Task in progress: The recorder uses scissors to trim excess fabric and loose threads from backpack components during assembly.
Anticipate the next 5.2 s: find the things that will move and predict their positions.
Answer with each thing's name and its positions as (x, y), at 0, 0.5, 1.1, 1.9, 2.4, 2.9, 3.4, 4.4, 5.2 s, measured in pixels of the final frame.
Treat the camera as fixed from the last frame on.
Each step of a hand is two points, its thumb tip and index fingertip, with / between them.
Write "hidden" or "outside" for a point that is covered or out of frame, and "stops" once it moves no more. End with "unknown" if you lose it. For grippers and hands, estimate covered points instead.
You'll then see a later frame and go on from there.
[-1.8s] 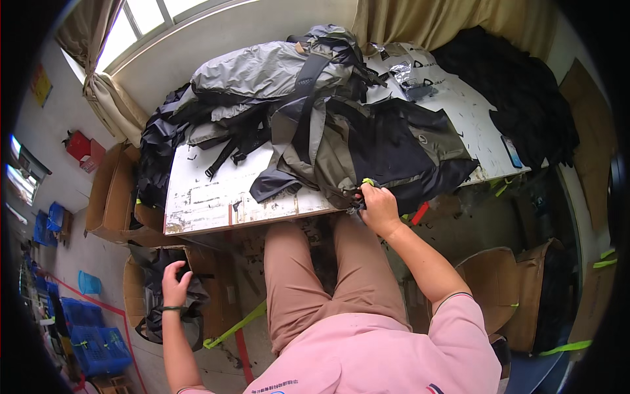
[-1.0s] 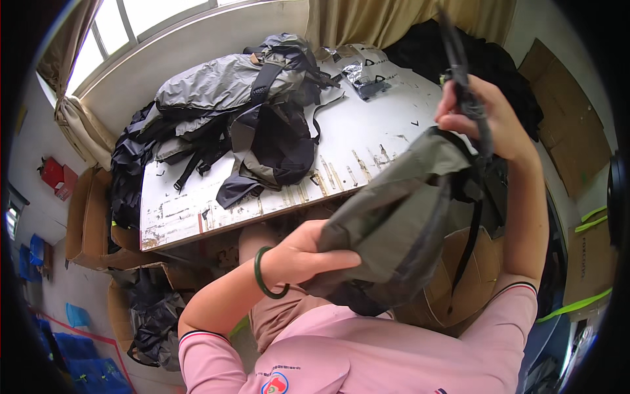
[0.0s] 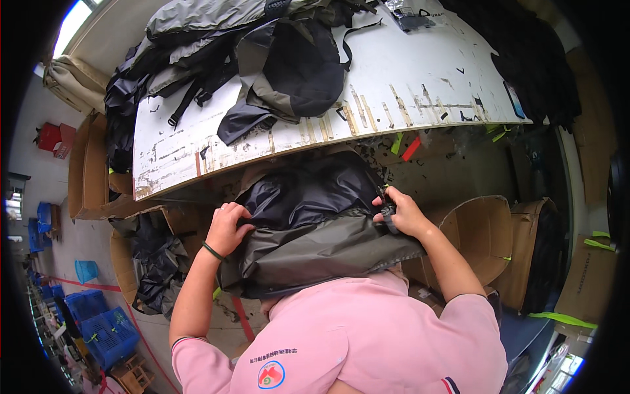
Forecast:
scissors with wrapped handles: (386, 205) (404, 192) (324, 204) (299, 215) (298, 217) (346, 200) (398, 230) stops
olive and black backpack panel: (310, 227) (326, 234) (289, 253) (276, 260) (273, 264) (273, 249) (283, 233) (299, 221) (300, 223)
left hand: (251, 229)/(246, 219) (241, 235)/(233, 225) (258, 246)/(246, 233) (264, 244)/(251, 233) (264, 244)/(252, 233) (255, 231)/(243, 220) (236, 201)/(224, 193) (355, 241)/(356, 240) (357, 240)/(358, 238)
right hand: (378, 217)/(382, 201) (397, 201)/(401, 191) (335, 230)/(344, 200) (314, 238)/(317, 208) (310, 239)/(315, 209) (348, 222)/(362, 198) (396, 248)/(402, 229) (408, 250)/(419, 228) (412, 249)/(423, 230)

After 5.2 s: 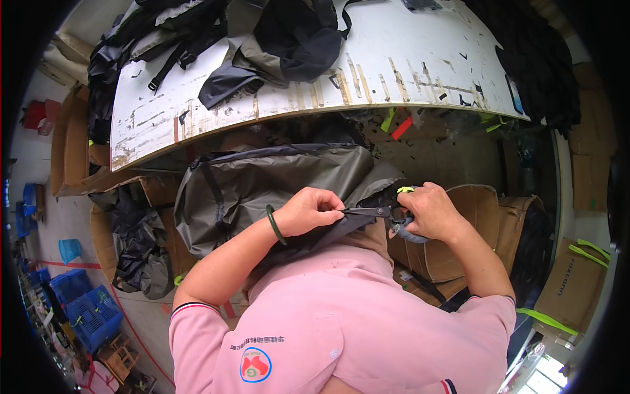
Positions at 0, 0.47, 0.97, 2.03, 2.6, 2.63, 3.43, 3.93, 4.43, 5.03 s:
scissors with wrapped handles: (388, 213) (392, 138) (282, 70) hidden (370, 201) (373, 204) (470, 149) (395, 151) (380, 164) (397, 142)
olive and black backpack panel: (281, 197) (282, 193) (137, 245) (129, 249) stops
olive and black backpack panel: (281, 44) (281, 44) (280, 28) (490, 177) (284, 207) (283, 207) (304, 187) (306, 197) stops
left hand: (342, 218)/(342, 216) (255, 241)/(271, 227) (142, 280)/(123, 268) (386, 221)/(370, 213) (200, 229)/(195, 215) (205, 221)/(200, 203) (154, 183)/(163, 179) (225, 195)/(225, 186) (249, 193)/(244, 182) (223, 207)/(207, 197)
right hand: (399, 230)/(413, 212) (379, 155)/(397, 145) (298, 77)/(301, 62) unknown

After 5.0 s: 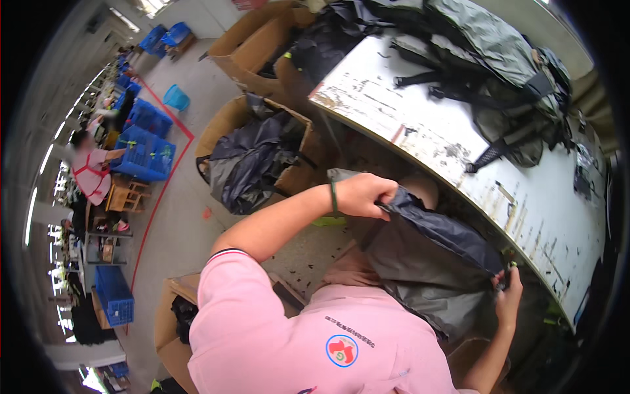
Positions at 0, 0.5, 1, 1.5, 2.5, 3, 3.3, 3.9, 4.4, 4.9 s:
scissors with wrapped handles: (505, 278) (484, 281) (444, 252) (440, 249) (465, 311) (498, 313) (501, 302) (493, 291) (486, 314) (479, 321)
olive and black backpack panel: (433, 261) (431, 259) (420, 262) (414, 262) (432, 246) (452, 257) (436, 255) (443, 261) (447, 251) (444, 249)
left hand: (386, 219)/(383, 201) (388, 235)/(387, 223) (400, 228)/(403, 223) (403, 230)/(404, 225) (424, 177)/(422, 162) (379, 206)/(378, 206) (390, 194)/(381, 210) (429, 259)/(442, 247) (456, 301)/(461, 298) (456, 299)/(461, 297)
right hand: (499, 279)/(504, 277) (475, 289)/(489, 282) (433, 276)/(457, 258) (428, 272)/(452, 255) (453, 319)/(463, 316) (486, 312)/(494, 311) (487, 307)/(495, 306) (470, 305)/(478, 303) (473, 317)/(486, 313) (472, 340)/(492, 335)

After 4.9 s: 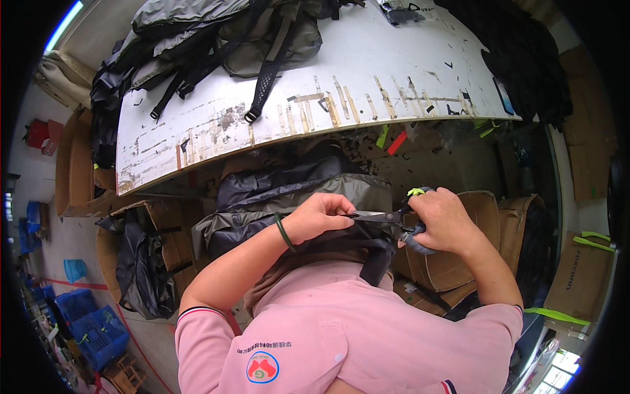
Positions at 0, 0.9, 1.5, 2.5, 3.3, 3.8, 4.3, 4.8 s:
scissors with wrapped handles: (396, 218) (409, 192) (333, 41) (352, 58) outside hidden hidden (404, 174)
olive and black backpack panel: (290, 202) (302, 206) (135, 268) (132, 261) stops
olive backpack shell with black straps: (274, 47) (274, 47) (274, 47) (241, 54) (247, 82) (246, 79) (252, 71) (252, 71)
grey-olive backpack shell with tan loop: (192, 12) (192, 12) (192, 12) (192, 12) outside hidden outside (288, 215)
left hand: (350, 225)/(354, 218) (275, 250)/(287, 217) (126, 306)/(108, 294) (212, 105)/(222, 86) (271, 82)/(273, 41) (266, 66)/(263, 29) (279, 77)/(283, 36) (215, 211)/(208, 171)
right hand: (408, 238)/(423, 217) (394, 209)/(415, 192) (312, 54)/(337, 52) (340, 63)/(354, 56) outside unknown

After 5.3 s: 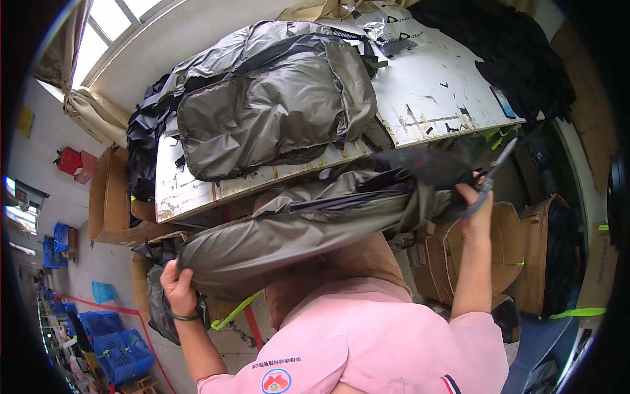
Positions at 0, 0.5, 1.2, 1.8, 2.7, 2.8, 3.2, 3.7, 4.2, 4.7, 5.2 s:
scissors with wrapped handles: (484, 182) (446, 199) (446, 188) (377, 194) (309, 237) (309, 237) (304, 239) (310, 238) (304, 242) stops
grey-olive backpack shell with tan loop: (315, 231) (298, 259) (326, 246) (304, 257) (299, 265) stops
left hand: (195, 267)/(194, 261) (205, 264)/(200, 252) (257, 244)/(253, 237) (253, 259)/(255, 248) (258, 265)/(261, 255) (258, 265)/(262, 254) (260, 266)/(264, 255) (263, 267)/(267, 248) (265, 270)/(267, 238) stops
right hand: (455, 186)/(464, 178) (431, 196)/(440, 195) (438, 198)/(447, 190) (378, 212)/(385, 194) (318, 258)/(324, 227) (318, 257)/(325, 227) (313, 260)/(320, 230) (316, 260)/(324, 229) (317, 268)/(323, 236) (314, 264)/(316, 232) (312, 266)/(319, 235)

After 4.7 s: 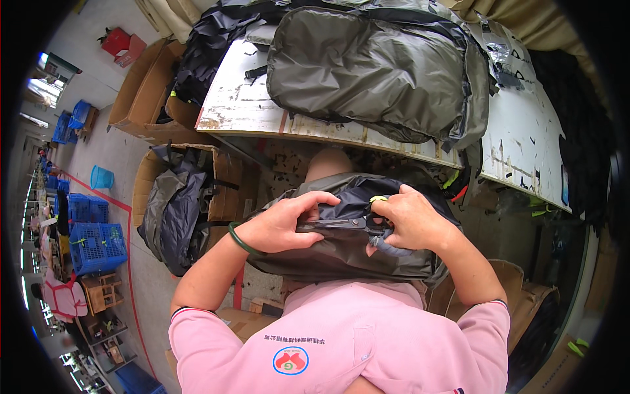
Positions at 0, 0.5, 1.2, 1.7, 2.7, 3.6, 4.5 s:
scissors with wrapped handles: (366, 224) (367, 225) (383, 224) (400, 214) (442, 136) (555, 180) (471, 220)
grey-olive backpack shell with tan loop: (340, 240) (340, 241) (347, 237) (334, 230) (343, 192) (34, 213) (388, 255)
left hand: (318, 242)/(337, 205) (319, 242)/(337, 204) (323, 206)/(317, 216) (253, 185)/(259, 182) (253, 188)/(258, 183) unknown
right hand: (370, 254)/(386, 221) (367, 254)/(387, 225) (376, 240)/(384, 222) (388, 228)/(401, 213) (429, 138)/(444, 135) (496, 201)/(514, 177) (449, 221)/(461, 219)

